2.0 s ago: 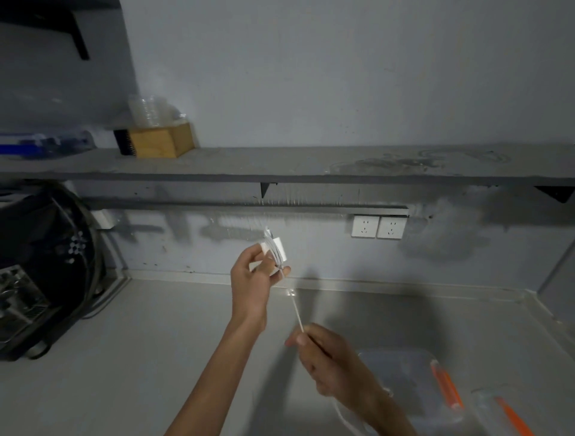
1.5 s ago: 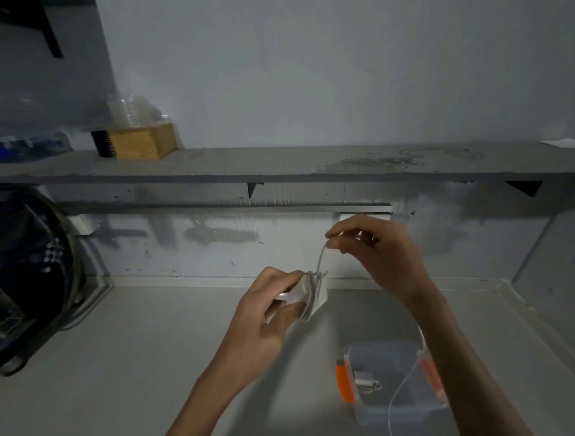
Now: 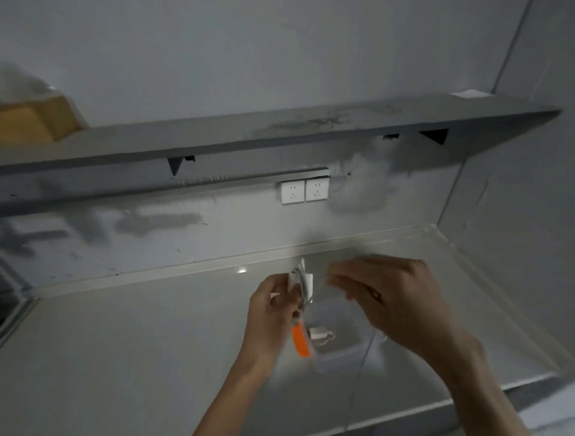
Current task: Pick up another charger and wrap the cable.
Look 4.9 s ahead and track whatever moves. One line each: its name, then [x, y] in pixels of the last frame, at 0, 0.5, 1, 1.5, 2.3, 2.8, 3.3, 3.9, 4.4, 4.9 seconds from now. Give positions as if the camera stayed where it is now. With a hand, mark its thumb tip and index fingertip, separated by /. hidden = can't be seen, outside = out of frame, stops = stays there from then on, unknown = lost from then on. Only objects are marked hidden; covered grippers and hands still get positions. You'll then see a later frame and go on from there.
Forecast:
white charger with long cable: [303, 285] [392, 274] [371, 276] [305, 303] [212, 279] [328, 289] [363, 274] [367, 271] [373, 279] [362, 287]
left hand: [295, 291]/[301, 290] [401, 274]/[400, 260] [354, 279]/[351, 267] [301, 312]/[308, 291] [215, 284]/[221, 272] [319, 295]/[333, 275] [355, 264]/[344, 258] [365, 267]/[367, 255] [353, 261]/[372, 259] [336, 263]/[350, 276]
right hand: [337, 275]/[326, 277] [385, 277]/[388, 297] [418, 310]/[429, 325] [299, 263]/[294, 263] [215, 297]/[220, 297] [342, 270]/[328, 262] [372, 257]/[363, 258] [381, 271]/[370, 258] [396, 271]/[389, 269] [381, 262]/[382, 259]

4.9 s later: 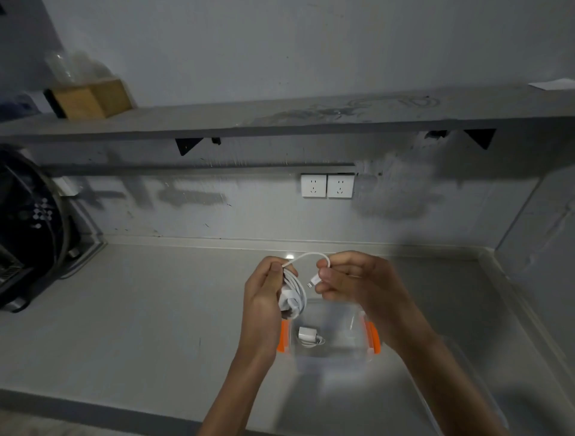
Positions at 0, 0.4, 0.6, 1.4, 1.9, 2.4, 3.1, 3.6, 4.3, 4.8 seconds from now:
white charger with long cable: [292, 295] [303, 292] [307, 293] [298, 291] [286, 280] [280, 276] [270, 261] [252, 247] [227, 269] [189, 258]
left hand: [275, 264]/[289, 281] [285, 263]/[300, 277] [296, 268]/[308, 274] [288, 272]/[304, 263] [275, 266]/[292, 255] [267, 264]/[279, 244] [261, 250]/[270, 230] [248, 238]/[241, 223] [230, 270]/[227, 249] [193, 258]/[194, 243]
right hand: [320, 274]/[318, 270] [311, 279]/[307, 279] [310, 283]/[306, 283] [304, 270]/[294, 284] [281, 274]/[277, 264] [299, 290]/[292, 275] [282, 286]/[278, 291] [295, 242]/[289, 255] [249, 251]/[243, 249] [212, 245]/[208, 245]

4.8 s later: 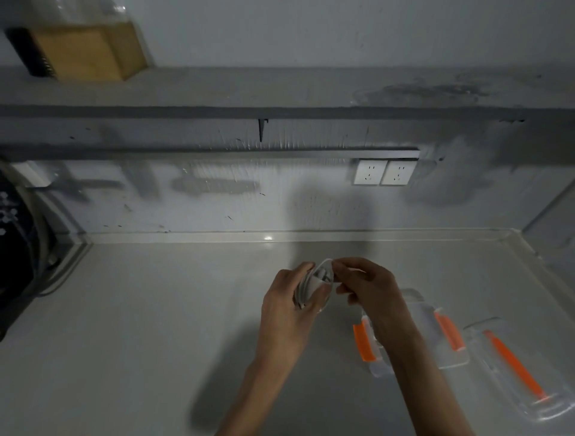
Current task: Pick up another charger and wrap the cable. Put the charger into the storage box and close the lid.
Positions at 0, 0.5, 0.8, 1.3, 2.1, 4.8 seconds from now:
white charger with long cable: [314, 286] [316, 303] [367, 302] [418, 339] [400, 331] [412, 335]
left hand: [329, 287]/[323, 266] [328, 302]/[318, 272] [387, 302]/[370, 280] [431, 334]/[421, 321] [415, 330]/[408, 326] [410, 337]/[402, 327]
right hand: [337, 265]/[332, 266] [337, 286]/[336, 290] [386, 300]/[390, 291] [451, 332]/[438, 317] [423, 335]/[413, 322] [421, 346]/[422, 323]

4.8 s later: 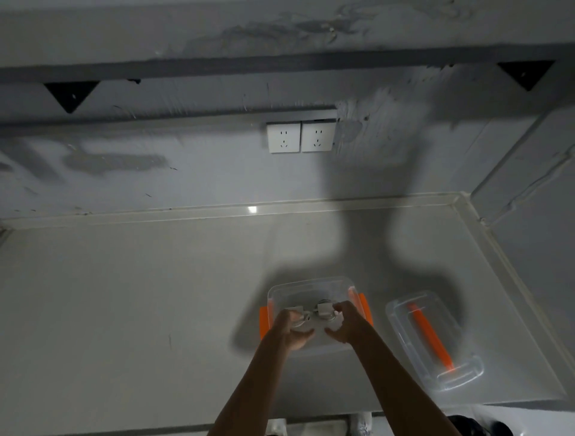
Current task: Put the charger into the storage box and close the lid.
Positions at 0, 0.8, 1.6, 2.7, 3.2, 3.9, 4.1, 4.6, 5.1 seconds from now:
clear lid with orange handle: [433, 339] [433, 339] [438, 338] [322, 329] [311, 309] [313, 318] stops
left hand: [308, 320]/[303, 309] [284, 356]/[265, 309] [434, 312]/[415, 302] [281, 345]/[270, 319] [263, 331]/[262, 307] [272, 341]/[261, 309] [272, 342]/[265, 309] [272, 340]/[262, 298] [303, 308]/[295, 287]
right hand: [326, 327]/[335, 302] [347, 344]/[365, 314] [497, 396]/[498, 395] [374, 346]/[371, 320] [353, 331]/[345, 302] [362, 341]/[348, 316] [360, 341]/[347, 318] [366, 324]/[346, 313] [322, 300]/[333, 274]

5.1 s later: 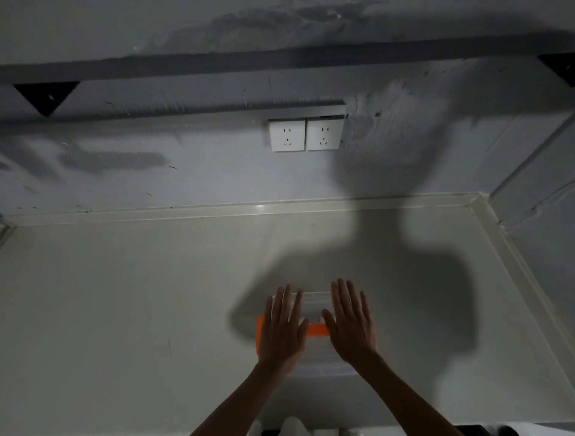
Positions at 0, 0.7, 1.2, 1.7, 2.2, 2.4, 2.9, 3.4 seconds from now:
clear storage box with orange latches: [316, 334] [316, 334] [316, 334] [318, 332] [317, 334] [317, 335] [317, 333] [307, 278]
clear lid with orange handle: [316, 330] [318, 329] [316, 327] [317, 329] [317, 330] [317, 331] [317, 329] [307, 273]
left hand: [305, 319]/[298, 295] [291, 310]/[274, 283] [276, 354]/[275, 348] [270, 352]/[274, 356] [273, 353]/[270, 349] [273, 353]/[269, 349] [314, 392]/[305, 353] [289, 307]/[296, 281]
right hand: [326, 310]/[338, 283] [342, 304]/[354, 276] [349, 369]/[352, 335] [352, 342]/[358, 338] [358, 342]/[369, 331] [363, 344]/[370, 332] [339, 374]/[338, 349] [323, 301]/[322, 283]

